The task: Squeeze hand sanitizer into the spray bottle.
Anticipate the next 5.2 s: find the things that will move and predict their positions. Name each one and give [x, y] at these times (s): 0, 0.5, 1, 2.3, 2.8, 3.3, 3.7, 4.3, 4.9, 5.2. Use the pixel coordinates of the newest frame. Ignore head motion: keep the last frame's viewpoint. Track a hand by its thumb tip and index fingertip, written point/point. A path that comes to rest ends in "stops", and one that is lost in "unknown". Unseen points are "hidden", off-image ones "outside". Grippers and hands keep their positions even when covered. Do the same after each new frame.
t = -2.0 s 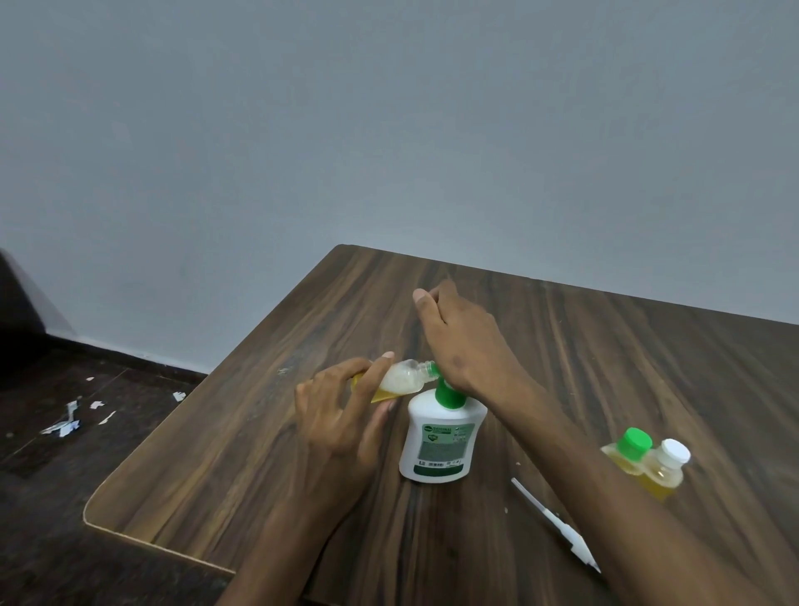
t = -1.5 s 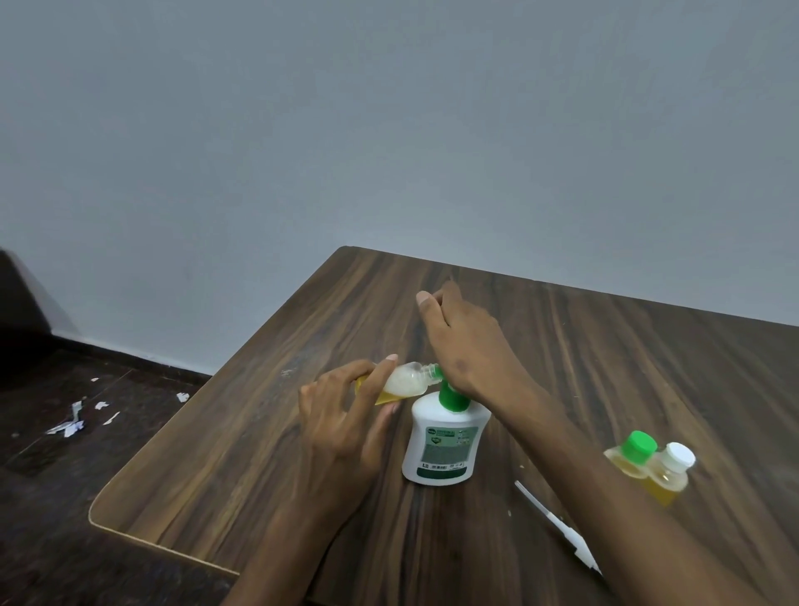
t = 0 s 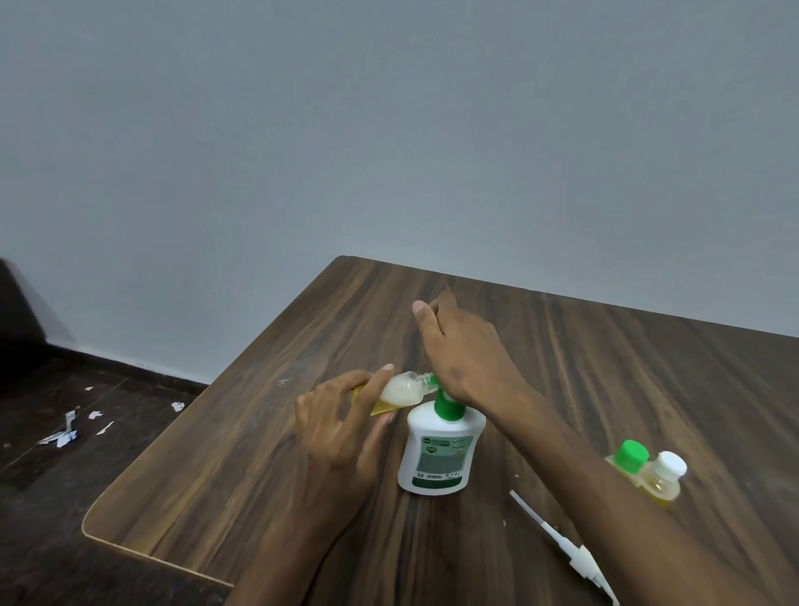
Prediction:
left hand: [383, 409]/[381, 367] [382, 410]/[381, 366] [383, 411]/[380, 365] [383, 407]/[378, 366] [383, 408]/[377, 365] [384, 406]/[379, 366] [384, 407]/[380, 365] [383, 408]/[379, 366] [384, 410]/[372, 378] [383, 411]/[371, 380]

